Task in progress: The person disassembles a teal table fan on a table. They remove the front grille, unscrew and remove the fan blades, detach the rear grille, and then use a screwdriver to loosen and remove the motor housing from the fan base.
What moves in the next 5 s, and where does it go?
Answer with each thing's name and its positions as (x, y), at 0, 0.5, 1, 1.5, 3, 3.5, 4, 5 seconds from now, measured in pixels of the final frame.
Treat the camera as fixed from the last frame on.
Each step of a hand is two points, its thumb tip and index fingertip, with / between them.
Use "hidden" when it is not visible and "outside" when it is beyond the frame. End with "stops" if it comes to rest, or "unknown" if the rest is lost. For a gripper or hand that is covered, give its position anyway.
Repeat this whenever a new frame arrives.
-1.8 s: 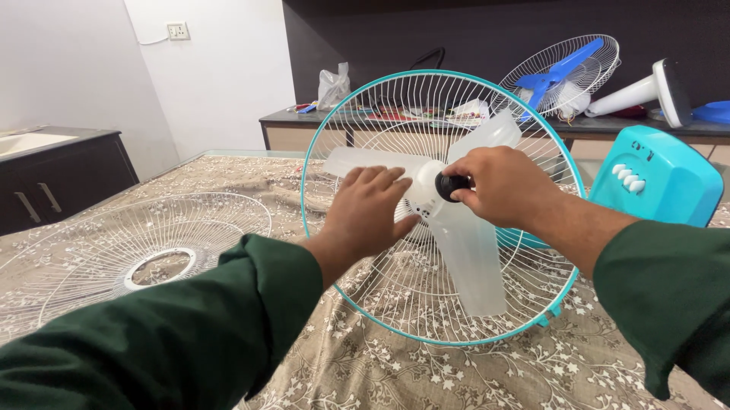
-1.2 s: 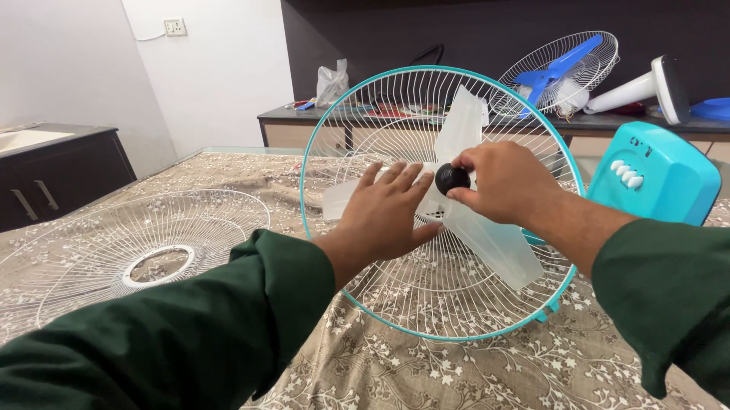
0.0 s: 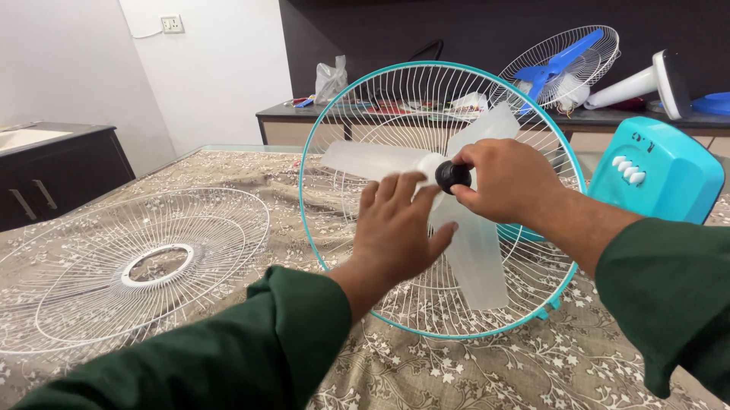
black blade cap nut: (452, 177) (454, 177) (456, 185) (492, 211) (508, 221) (515, 219) (441, 238) (280, 253)
translucent white fan blades: (440, 180) (440, 181) (440, 179) (441, 177) (453, 179) (452, 174) (372, 168) (174, 252)
left hand: (450, 231)/(432, 186) (433, 227)/(420, 172) (429, 228)/(419, 173) (443, 217)/(430, 200) (463, 181)/(422, 193) (463, 176)/(430, 185) (358, 173)/(340, 187) (155, 282)/(174, 300)
right hand: (458, 191)/(462, 167) (447, 195)/(458, 154) (448, 171)/(468, 192) (505, 190)/(475, 196) (476, 181)/(480, 201) (481, 183)/(484, 198) (393, 223)/(396, 230) (268, 194)/(242, 249)

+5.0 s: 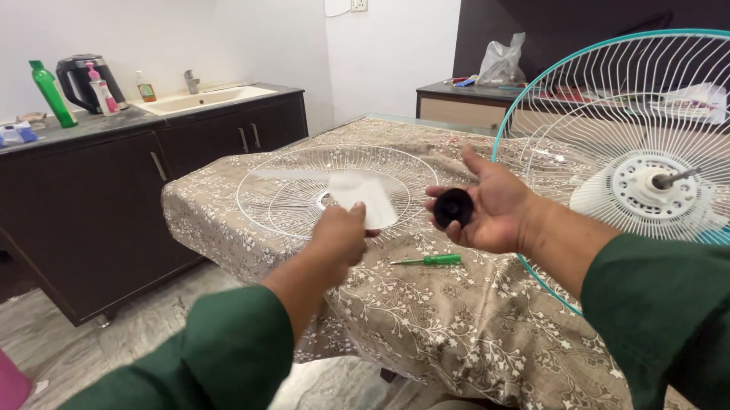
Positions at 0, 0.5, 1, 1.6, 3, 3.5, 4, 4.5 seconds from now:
black blade cap nut: (453, 208) (431, 208) (404, 208) hidden (358, 214) stops
translucent white fan blades: (348, 191) (321, 192) (337, 187) stops
teal-rimmed rear grille: (652, 182) (652, 182) (652, 182) (652, 182) (666, 194) (663, 194) (662, 197) (656, 191)
white grille lock nut: (652, 182) (652, 182) (652, 182) (652, 182) (667, 182) (677, 179) (672, 183) (666, 177)
left hand: (359, 204)/(367, 223) (333, 220)/(289, 210) (408, 231)/(400, 195) (386, 202)/(374, 189) (628, 232)/(632, 162) (649, 238)/(633, 170) (643, 238)/(631, 173) (638, 236)/(624, 199)
right hand: (472, 147)/(433, 193) (464, 152)/(418, 203) (437, 132)/(366, 196) (455, 157)/(420, 203) (654, 216)/(678, 174) (669, 207)/(678, 173) (663, 211)/(676, 171) (670, 203)/(643, 167)

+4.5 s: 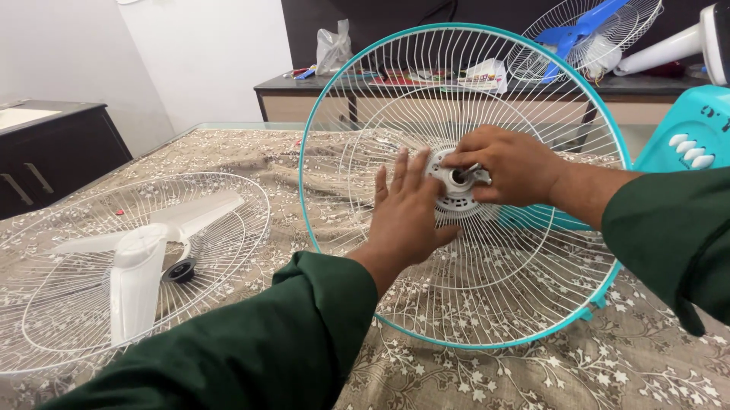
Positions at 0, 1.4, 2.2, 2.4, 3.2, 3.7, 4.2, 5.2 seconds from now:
teal-rimmed rear grille: (463, 184) (468, 193) (464, 196) stops
left hand: (457, 235)/(439, 200) (310, 191)/(300, 137) (317, 218)/(306, 190) (314, 219)/(304, 192) stops
right hand: (475, 195)/(447, 165) (461, 199)/(445, 155) (463, 194)/(473, 162) (447, 200)/(465, 169) (455, 200)/(447, 167) (444, 201)/(471, 175) (443, 201)/(475, 178) (454, 192)/(472, 157)

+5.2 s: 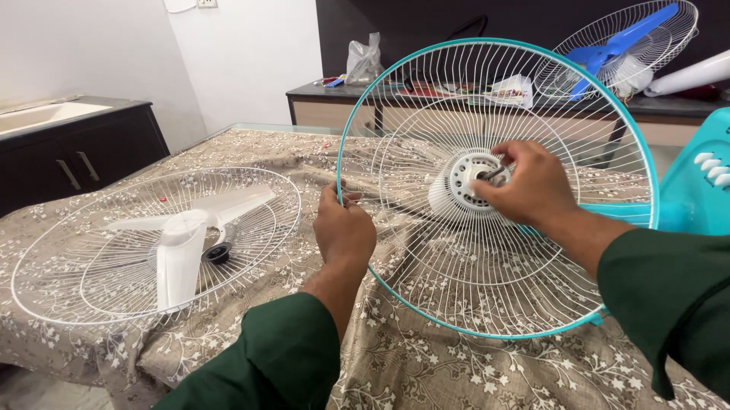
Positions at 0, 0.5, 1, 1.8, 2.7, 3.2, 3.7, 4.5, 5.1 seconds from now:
left hand: (349, 202)/(342, 184) (347, 204)/(342, 184) (350, 193)/(344, 182) (357, 183)/(346, 177) (354, 190)/(348, 179) (354, 184)/(351, 179) stops
right hand: (481, 187)/(501, 155) (481, 191)/(485, 150) (488, 200)/(468, 192) (474, 187)/(493, 151) (474, 196)/(499, 169) (476, 198)/(493, 165) (481, 194)/(499, 166) (483, 203)/(476, 187) (498, 187)/(475, 184)

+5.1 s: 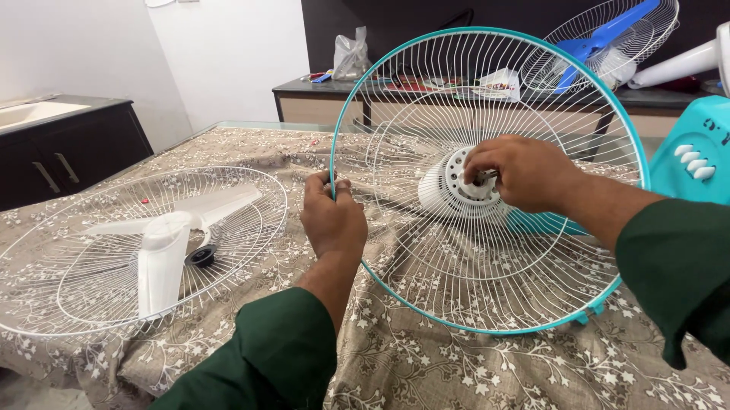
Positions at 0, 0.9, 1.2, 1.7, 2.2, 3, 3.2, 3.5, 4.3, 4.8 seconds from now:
teal-rimmed rear grille: (485, 180) (486, 181) (485, 179) (487, 179) (491, 183) (488, 184) (486, 182) (484, 182) (493, 202) (495, 205)
white grille lock nut: (480, 179) (477, 180) (478, 176) (480, 177) (491, 183) (639, 207) hidden hidden hidden hidden
teal fan base with motor: (682, 173) (682, 173) (682, 173) (682, 173) (682, 173) (682, 173) (682, 173) (682, 173) (658, 199) (665, 200)
right hand: (488, 182)/(465, 180) (485, 198)/(462, 172) (457, 197)/(490, 171) (472, 201)/(481, 161) (486, 203)/(488, 180) (615, 192)/(622, 193) (653, 238)/(644, 231) (686, 226)/outside (704, 185)/outside (705, 189)/outside

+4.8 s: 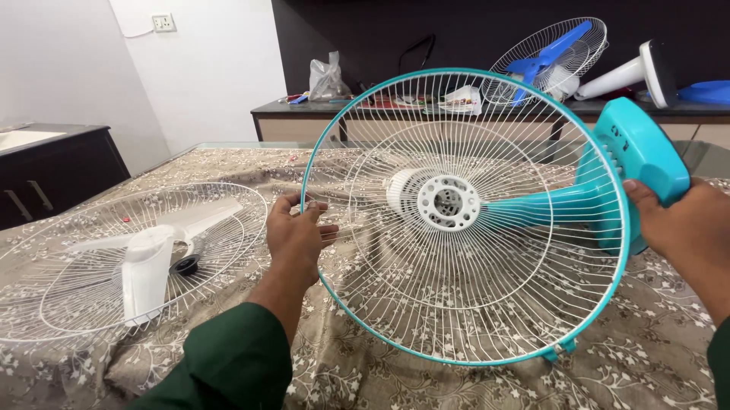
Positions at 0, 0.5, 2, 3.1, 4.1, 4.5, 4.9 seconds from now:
translucent white fan blades: (152, 243) (152, 243) (152, 243) (140, 237) (196, 229) (142, 227) (142, 227)
teal-rimmed rear grille: (456, 210) (450, 223) (344, 203) (334, 182) (215, 231) (169, 227) (80, 265)
white grille lock nut: hidden hidden (455, 290) (411, 241) (315, 272) (283, 269) (280, 260)
teal fan base with motor: (593, 197) (594, 208) (372, 235) stops
left hand: (317, 206)/(310, 197) (296, 236)/(296, 230) (209, 235)/(210, 241) (177, 263)/(173, 258) (228, 250)/(218, 236) (191, 302)/(182, 294) (148, 311)/(142, 303)
right hand: (633, 186)/(661, 213) (652, 229)/(673, 247) (436, 251)/(432, 256) (402, 199)/(403, 208) (296, 233)/(306, 248) (255, 220)/(262, 246) (243, 214)/(249, 243)

